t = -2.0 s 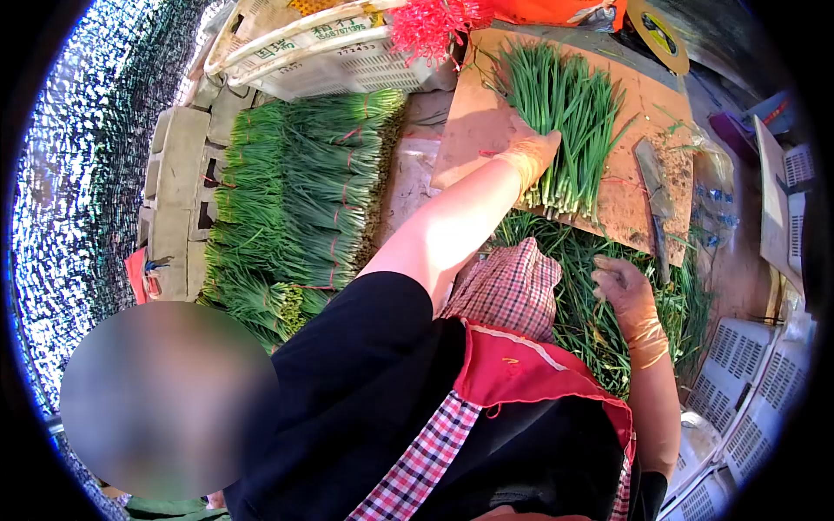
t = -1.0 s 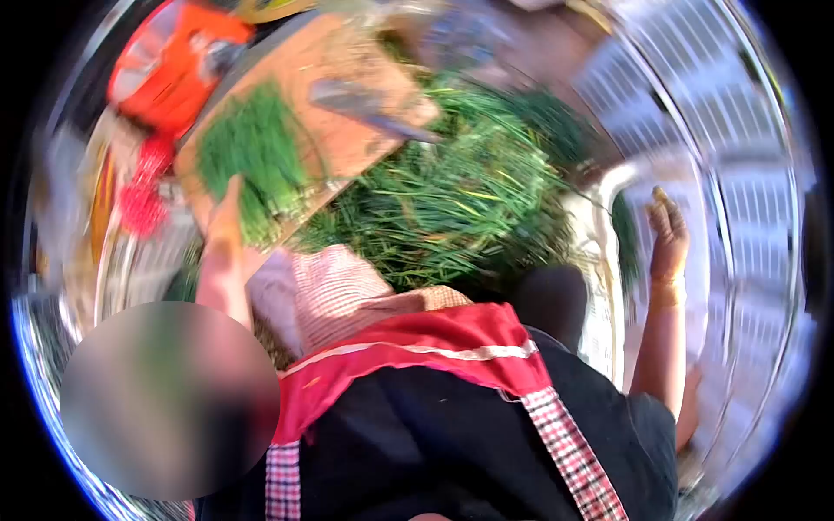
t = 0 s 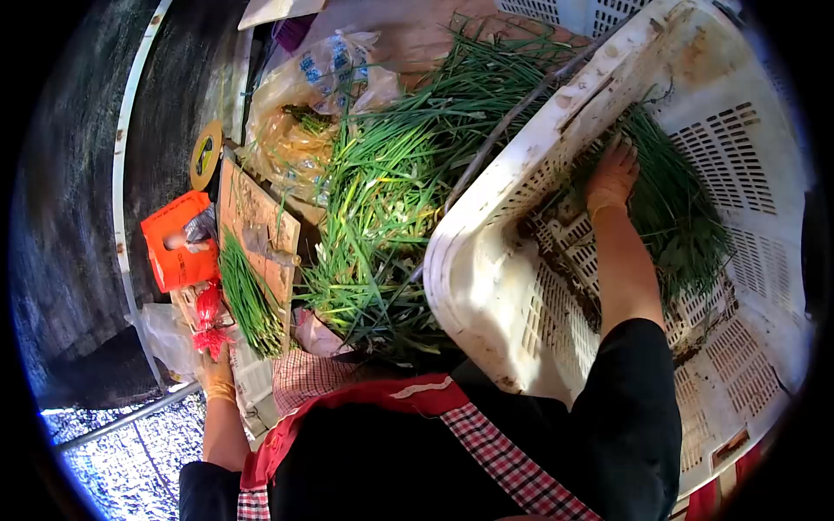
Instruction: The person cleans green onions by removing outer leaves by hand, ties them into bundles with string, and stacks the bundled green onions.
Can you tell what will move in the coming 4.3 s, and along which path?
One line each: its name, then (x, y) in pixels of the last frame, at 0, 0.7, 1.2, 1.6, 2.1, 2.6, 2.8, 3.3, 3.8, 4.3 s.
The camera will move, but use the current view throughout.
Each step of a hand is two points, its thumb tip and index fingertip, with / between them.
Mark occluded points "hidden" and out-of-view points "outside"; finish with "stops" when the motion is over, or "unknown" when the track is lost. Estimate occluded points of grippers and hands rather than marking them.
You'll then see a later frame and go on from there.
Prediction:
bunch of green onions: (662, 202) (662, 202) (633, 224) (630, 234) (630, 245) (689, 257) (654, 349) (184, 518) (204, 449) (202, 332)
left hand: (226, 342)/(207, 345) (232, 339)/(212, 329) (238, 337)/(219, 326) (243, 338)/(225, 328) (236, 331)/(222, 320) (269, 319)/(241, 268) outside/(486, 456) unknown
right hand: (604, 170)/(620, 135) (594, 189)/(603, 168) (565, 217)/(569, 187) (563, 213)/(573, 184) (612, 210)/(608, 195) (803, 233)/(778, 157) unknown

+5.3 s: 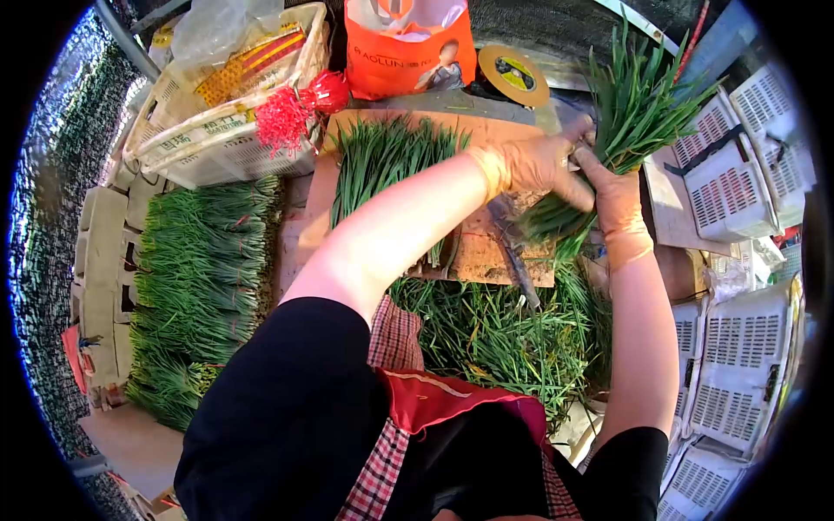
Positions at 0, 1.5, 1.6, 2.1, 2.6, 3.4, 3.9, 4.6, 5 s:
bunch of green onions: (612, 150) (596, 387) (589, 387) (603, 427) (592, 426) (605, 449) (659, 425) (677, 458) (669, 409)
left hand: (589, 211)/(609, 137) (678, 360)/(675, 340) (669, 351)/(670, 331) (666, 414)/(675, 388) (668, 399)/(698, 366) (771, 409)/(757, 362) (754, 400)/(747, 370) unknown
right hand: (580, 151)/(590, 135) (729, 484)/(728, 481) (723, 472)/(726, 465) (618, 401)/(616, 387) (655, 432)/(649, 422) (556, 406)/(587, 382) (611, 374)/(597, 344) (674, 402)/(678, 376) (596, 425)/(585, 415)

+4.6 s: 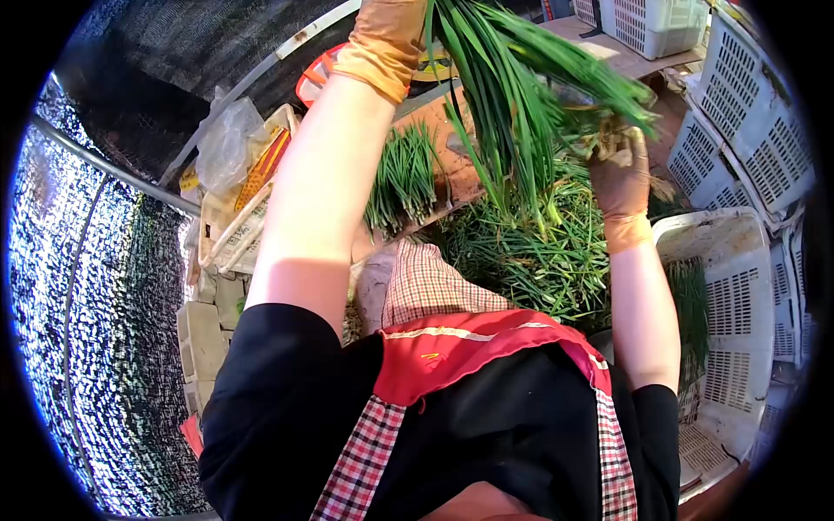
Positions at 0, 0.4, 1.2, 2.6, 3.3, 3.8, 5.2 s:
bunch of green onions: (502, 85) (489, 87) (499, 95) (515, 120) (497, 102) (494, 119) (466, 136)
left hand: outside outside outside outside/(461, 3) outside outside outside
right hand: (634, 131)/(612, 111) (569, 189)/(560, 193) (555, 226)/(560, 207) (540, 227)/(541, 229) (583, 270)/(591, 246) (559, 211)/(567, 204) (582, 197)/(572, 188)

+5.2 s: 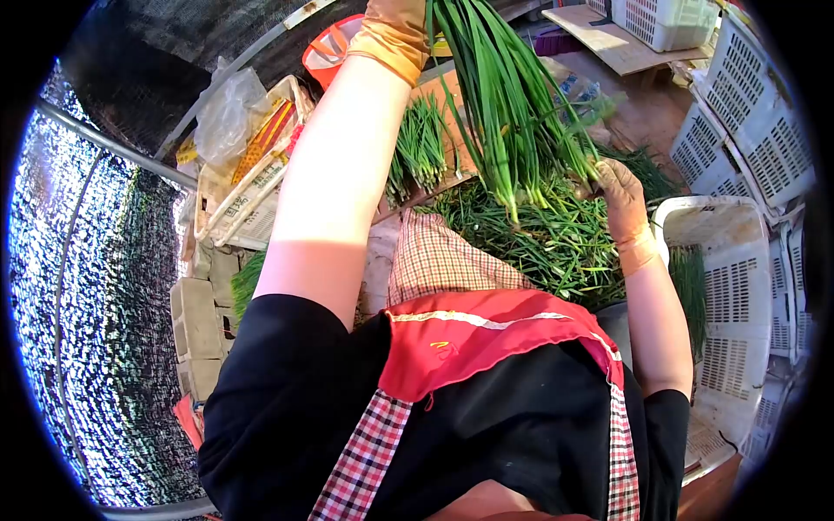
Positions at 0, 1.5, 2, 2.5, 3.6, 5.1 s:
bunch of green onions: (498, 89) (485, 71) (498, 65) (533, 82) (458, 63) (423, 259)
left hand: outside outside outside outside outside (346, 250)/(357, 243)
right hand: (598, 167)/(588, 158) (553, 182)/(546, 162) (586, 159)/(578, 147) (631, 211)/(617, 179) (566, 247)/(581, 225) (581, 222)/(574, 220)

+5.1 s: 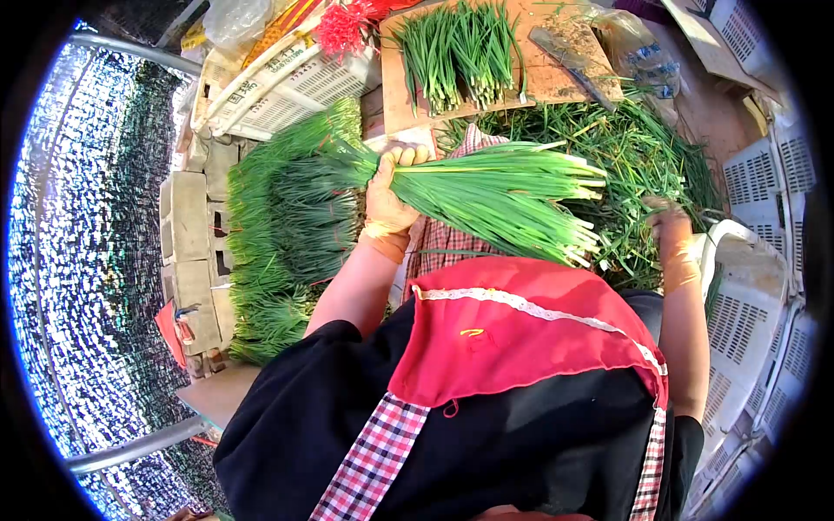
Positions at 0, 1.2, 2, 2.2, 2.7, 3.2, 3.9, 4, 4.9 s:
bunch of green onions: (476, 189) (406, 200) (440, 199) (453, 206) (464, 203) (465, 203) (461, 203) (460, 204) (467, 193)
left hand: (379, 158)/(395, 152) (378, 164)/(403, 149) (370, 168)/(386, 168) (373, 172)/(386, 168) (374, 180)/(385, 171) (374, 182)/(383, 174) (374, 181)/(381, 173) (374, 184)/(382, 176) (384, 184)/(393, 189)
right hand: (651, 204)/(644, 198) (438, 192)/(424, 172) (665, 152)/(651, 136) (717, 207)/(707, 190) (584, 210)/(584, 188) (705, 200)/(700, 192) (612, 192)/(606, 194) (656, 213)/(657, 211) (594, 229)/(596, 210)

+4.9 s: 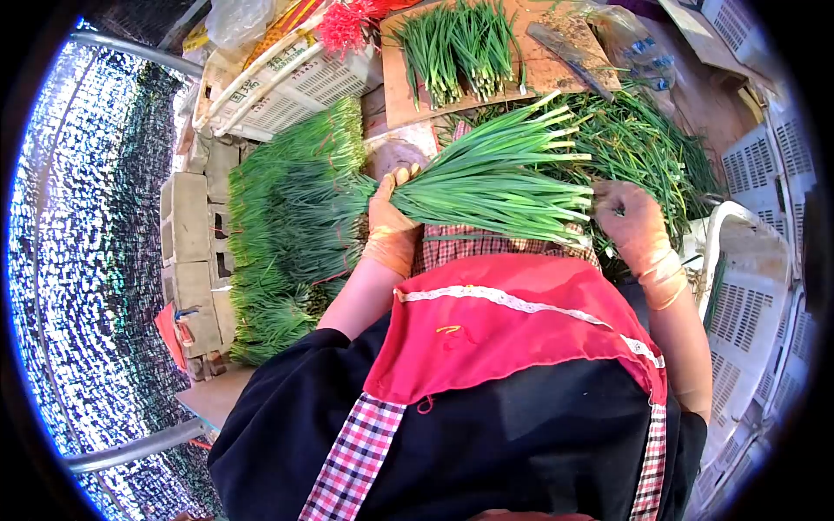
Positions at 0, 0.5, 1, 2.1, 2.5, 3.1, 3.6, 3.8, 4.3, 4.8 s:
right hand: (601, 208)/(601, 189) (594, 214)/(597, 198) (558, 203)/(544, 178) (571, 234)/(580, 225) (566, 240)/(567, 223) (693, 205)/(703, 214) (579, 201)/(582, 193) (638, 197)/(647, 198) (559, 229)/(582, 169) (556, 209)/(578, 162)

